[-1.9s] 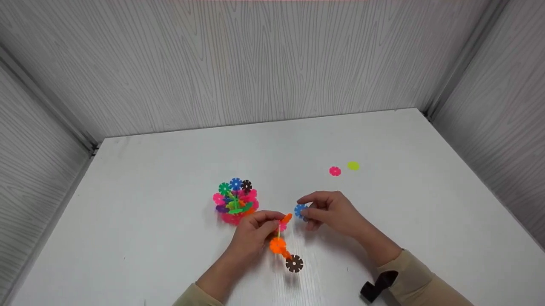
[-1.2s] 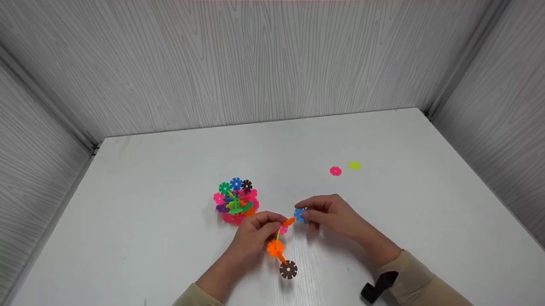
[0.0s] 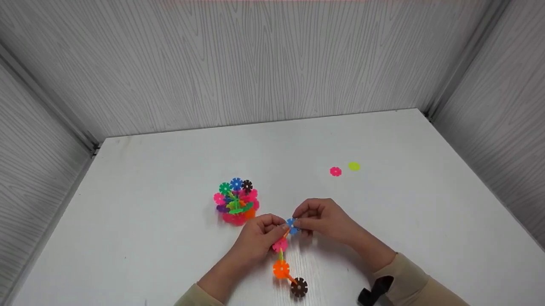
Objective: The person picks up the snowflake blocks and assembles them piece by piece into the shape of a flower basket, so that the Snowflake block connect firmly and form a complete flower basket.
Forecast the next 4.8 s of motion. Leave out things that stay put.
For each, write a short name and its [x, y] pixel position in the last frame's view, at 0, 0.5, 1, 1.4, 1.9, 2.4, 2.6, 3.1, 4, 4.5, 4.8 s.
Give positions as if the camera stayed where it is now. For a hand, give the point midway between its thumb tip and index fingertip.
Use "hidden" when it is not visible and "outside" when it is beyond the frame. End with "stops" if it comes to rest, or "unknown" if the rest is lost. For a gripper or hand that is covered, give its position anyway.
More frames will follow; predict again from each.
yellow snowflake block: [354, 167] [354, 167] [354, 167] [344, 186] [299, 216] [297, 218] [295, 218] [294, 218] stops
multicolored snowflake block chain: [281, 269] [283, 264] [283, 264] [284, 264] [285, 264] [286, 266] [286, 267] [285, 267] [296, 269] stops
right hand: [291, 217] [347, 167] [349, 163] [337, 181] [296, 210] [294, 214] [292, 214] [293, 215] [300, 207] [335, 164] [331, 167]

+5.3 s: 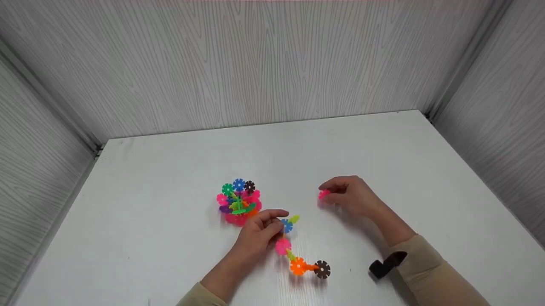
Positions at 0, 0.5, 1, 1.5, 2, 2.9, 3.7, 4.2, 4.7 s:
blue snowflake block: [287, 225] [286, 225] [288, 226] [287, 228] [298, 189] [308, 172] [306, 172] [296, 162] [245, 145]
yellow snowflake block: [294, 219] [294, 219] [295, 222] [296, 223] [308, 191] [317, 178] [315, 178] [306, 168] [256, 150]
pink snowflake block: [324, 196] [307, 212] [303, 217] [303, 220] [317, 192] [325, 183] [323, 184] [314, 172] [262, 153]
multicolored snowflake block chain: [298, 266] [294, 267] [292, 271] [287, 272] [281, 227] [279, 197] [276, 198] [268, 192] [218, 179]
left hand: [283, 215] [283, 214] [284, 216] [283, 216] [275, 202] [281, 212] [277, 207] [272, 204] [225, 190]
right hand: [318, 190] [302, 207] [298, 213] [298, 216] [312, 186] [321, 177] [319, 177] [311, 183] [280, 194]

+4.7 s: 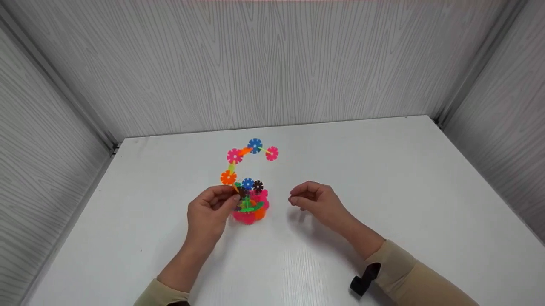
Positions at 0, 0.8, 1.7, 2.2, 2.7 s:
blue snowflake block: [255, 145] [231, 146] [279, 153] stops
yellow snowflake block: [265, 150] [241, 151] [288, 158] stops
pink snowflake block: [272, 153] [248, 152] [294, 160] stops
multicolored snowflake block chain: [228, 178] [206, 177] [255, 183] [262, 188] [264, 189]
snowflake block flower basket: [250, 204] [242, 203] [287, 196] stops
left hand: [234, 189] [213, 187] [261, 193] [268, 195] [268, 196]
right hand: [287, 194] [232, 208] [276, 200] stops

